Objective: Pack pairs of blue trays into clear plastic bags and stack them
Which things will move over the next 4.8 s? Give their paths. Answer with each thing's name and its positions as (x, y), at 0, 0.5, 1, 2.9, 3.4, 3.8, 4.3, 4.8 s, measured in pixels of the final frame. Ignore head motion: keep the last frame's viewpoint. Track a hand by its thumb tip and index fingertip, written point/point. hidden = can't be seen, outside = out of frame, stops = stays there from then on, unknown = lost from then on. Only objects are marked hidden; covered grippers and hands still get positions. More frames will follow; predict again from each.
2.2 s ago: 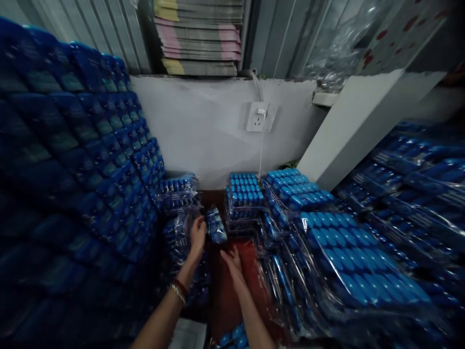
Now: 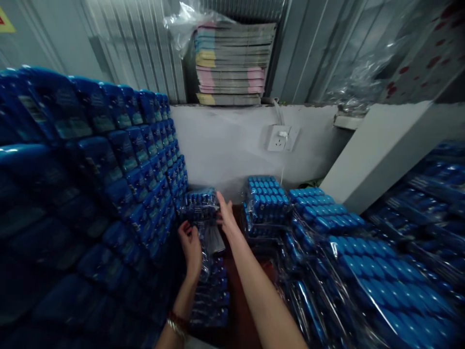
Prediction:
bagged pair of blue trays: (200, 201) (208, 200) (267, 181) hidden hidden hidden hidden hidden
bagged pair of blue trays: (199, 216) (199, 216) (199, 216) (268, 183) (273, 179) (278, 179) (277, 180) (270, 179)
bagged pair of blue trays: (204, 260) (204, 260) (204, 260) (372, 310) (349, 235) (337, 193) (334, 189) (331, 189)
left hand: (192, 226)/(187, 221) (177, 217)/(184, 210) unknown
right hand: (218, 195)/(226, 196) (214, 201)/(227, 192) (289, 170)/(282, 175) outside/(413, 336) unknown

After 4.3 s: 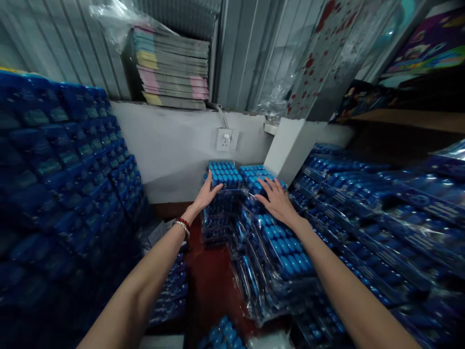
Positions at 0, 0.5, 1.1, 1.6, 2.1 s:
left hand: (223, 184)/(211, 168) (221, 191)/(211, 175) (181, 212)/(174, 201) (195, 221)/(198, 219) (196, 223)/(199, 221)
right hand: (257, 193)/(259, 179) (218, 171)/(221, 164) (211, 170)/(218, 164) (215, 173)/(214, 168) (217, 297)/(217, 286)

